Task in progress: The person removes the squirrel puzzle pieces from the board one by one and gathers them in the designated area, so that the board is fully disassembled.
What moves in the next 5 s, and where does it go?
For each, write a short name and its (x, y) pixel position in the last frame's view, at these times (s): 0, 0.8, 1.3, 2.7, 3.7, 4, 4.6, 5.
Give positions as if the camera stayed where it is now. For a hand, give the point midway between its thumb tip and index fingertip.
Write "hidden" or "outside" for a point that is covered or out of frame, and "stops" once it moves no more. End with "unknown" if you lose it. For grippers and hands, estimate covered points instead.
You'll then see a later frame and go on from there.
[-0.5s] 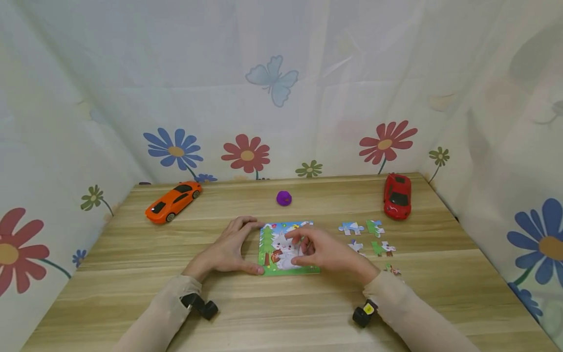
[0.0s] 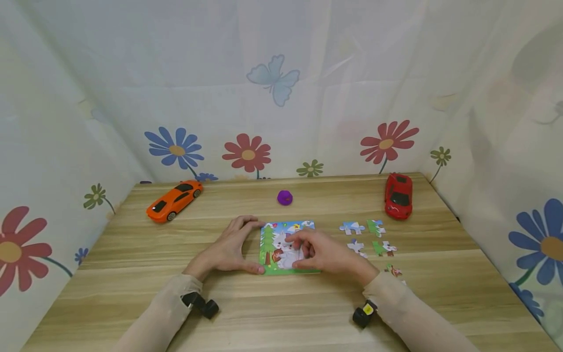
white squirrel body puzzle piece: (289, 261) (289, 262) (289, 261) (290, 258) (303, 237) (321, 227) (354, 229) (363, 245)
right hand: (283, 251) (282, 260) (282, 260) (281, 258) (296, 236) (312, 227) (343, 229) (353, 243)

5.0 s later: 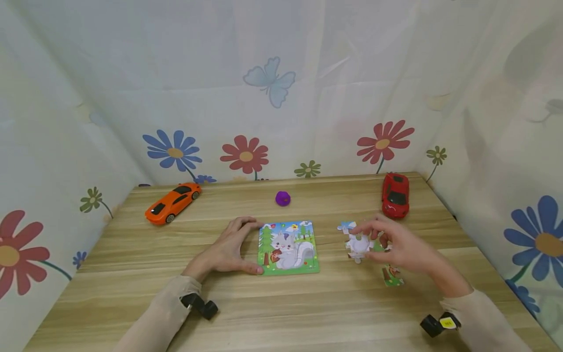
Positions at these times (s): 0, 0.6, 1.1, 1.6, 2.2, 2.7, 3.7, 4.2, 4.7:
white squirrel body puzzle piece: (360, 244) (362, 271) (363, 278) (362, 279) (362, 279) stops
right hand: (350, 243) (353, 267) (352, 274) (353, 276) (353, 275) (348, 258) (300, 211) (293, 224) (291, 235)

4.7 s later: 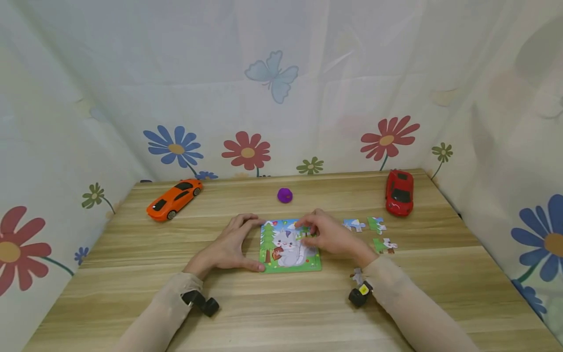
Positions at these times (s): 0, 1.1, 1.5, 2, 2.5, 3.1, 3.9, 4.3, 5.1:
sky and trees corner puzzle piece: (302, 229) (304, 229) (304, 228) (303, 226) (307, 220) (326, 206) (328, 221) (327, 226) (327, 227)
right hand: (293, 232) (293, 230) (296, 226) (296, 224) (298, 218) (319, 206) (322, 219) (321, 224) (322, 225)

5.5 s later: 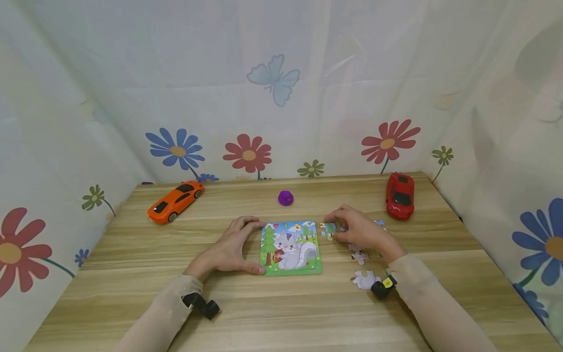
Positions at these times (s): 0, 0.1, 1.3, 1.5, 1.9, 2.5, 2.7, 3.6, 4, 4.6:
right hand: (323, 227) (323, 227) (304, 220) (299, 225) (296, 234) (296, 243) (296, 244) (296, 246) (297, 244) (297, 240)

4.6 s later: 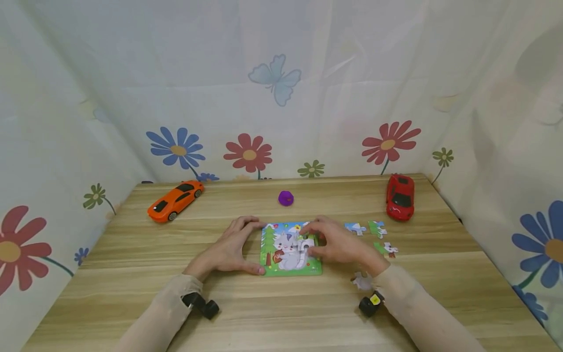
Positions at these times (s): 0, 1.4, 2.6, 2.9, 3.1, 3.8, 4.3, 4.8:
squirrel tail tip puzzle piece: (307, 242) (334, 227) (331, 251) (332, 251) (332, 252) (332, 252) (329, 252) hidden
right hand: (297, 240) (328, 224) (324, 250) (325, 251) (325, 251) (325, 251) (320, 242) (304, 239)

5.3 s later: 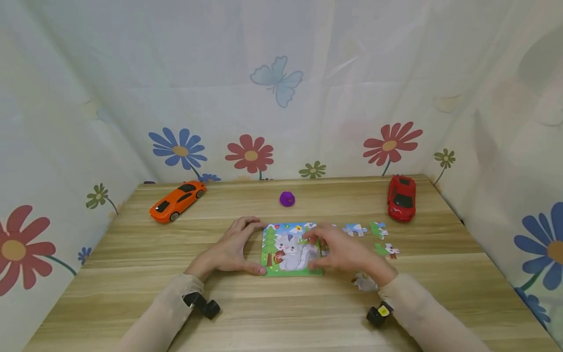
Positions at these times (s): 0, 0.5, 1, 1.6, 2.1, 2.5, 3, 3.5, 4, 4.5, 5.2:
tail and grass corner puzzle piece: (310, 260) (310, 260) (310, 261) (309, 259) (310, 258) (310, 255) (311, 249) (317, 241) (334, 241) (338, 261) (337, 275)
right hand: (300, 251) (301, 257) (301, 259) (301, 258) (302, 258) (302, 256) (304, 248) (310, 238) (325, 239) (331, 260) (331, 273)

